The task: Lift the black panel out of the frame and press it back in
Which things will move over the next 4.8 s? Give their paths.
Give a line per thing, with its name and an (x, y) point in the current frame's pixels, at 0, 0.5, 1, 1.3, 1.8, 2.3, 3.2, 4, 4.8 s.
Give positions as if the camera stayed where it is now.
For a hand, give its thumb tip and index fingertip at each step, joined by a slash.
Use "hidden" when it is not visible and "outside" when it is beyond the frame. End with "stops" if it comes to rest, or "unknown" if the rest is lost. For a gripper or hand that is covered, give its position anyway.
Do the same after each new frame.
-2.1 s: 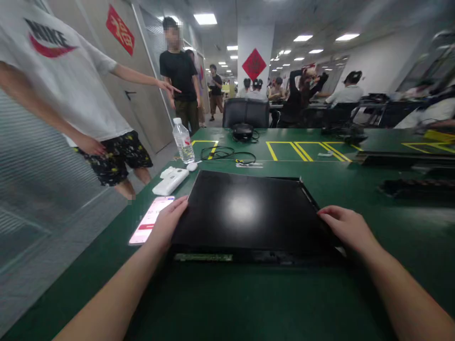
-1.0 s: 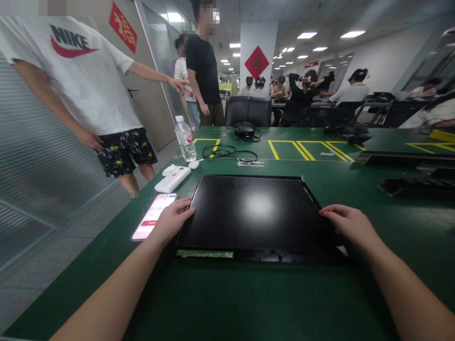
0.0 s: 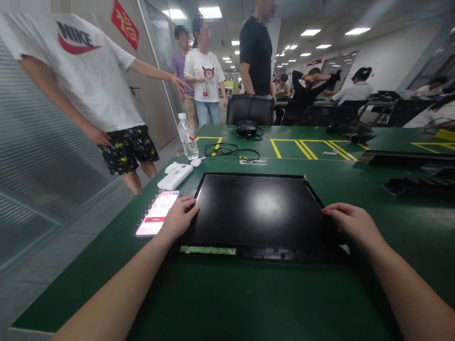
left hand: (199, 205)/(200, 204) (199, 205)/(199, 203) (204, 212)/(200, 203) (205, 213)/(200, 204) (204, 213)/(199, 203) (203, 212)/(199, 202) (198, 242)/(212, 221) (199, 240)/(214, 228) (193, 211)/(201, 205)

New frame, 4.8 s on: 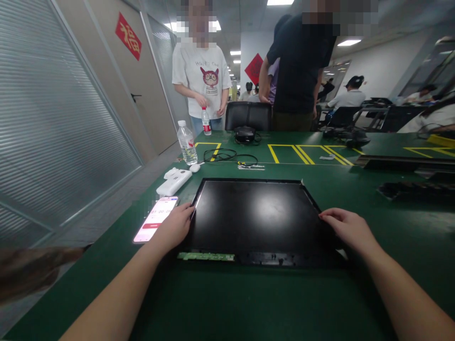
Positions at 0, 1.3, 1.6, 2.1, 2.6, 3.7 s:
left hand: (191, 217)/(200, 211) (189, 214)/(194, 211) (189, 209)/(196, 204) (192, 206)/(191, 198) (202, 207)/(197, 200) (202, 212)/(201, 201)

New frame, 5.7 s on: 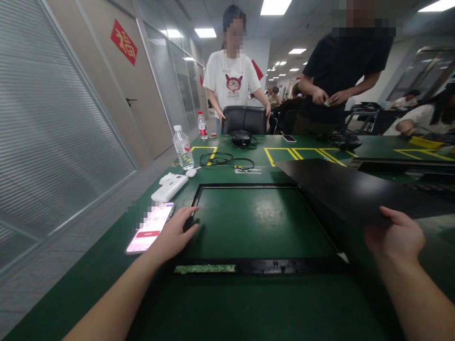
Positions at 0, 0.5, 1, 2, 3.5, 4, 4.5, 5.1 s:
black flat panel: (350, 187) (352, 192) (354, 196) (348, 196) (327, 188) (289, 207) (264, 211) (241, 205)
left hand: (198, 224)/(199, 209) (199, 226)/(202, 216) (200, 227)/(203, 218) (199, 229)/(204, 220) (201, 222)/(204, 213) (191, 206)/(202, 206) (193, 212)/(196, 205) (181, 207)/(185, 195)

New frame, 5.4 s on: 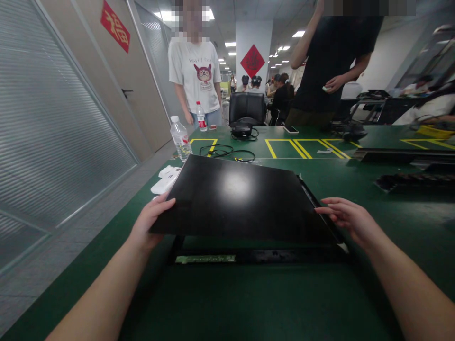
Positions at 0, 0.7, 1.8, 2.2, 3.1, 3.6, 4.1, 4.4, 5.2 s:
black flat panel: (237, 197) (245, 201) (249, 206) stops
left hand: (181, 200)/(185, 189) (190, 205)/(192, 196) (196, 209)/(198, 201) (196, 210)/(197, 202) (196, 210)/(196, 194) stops
right hand: (327, 206)/(323, 202) (326, 205)/(326, 205) (327, 206)/(326, 207) (326, 208)/(324, 210) (323, 210)/(323, 212) (323, 210)/(322, 212) (323, 210)/(322, 212) (324, 210)/(323, 212) (321, 212)/(319, 213)

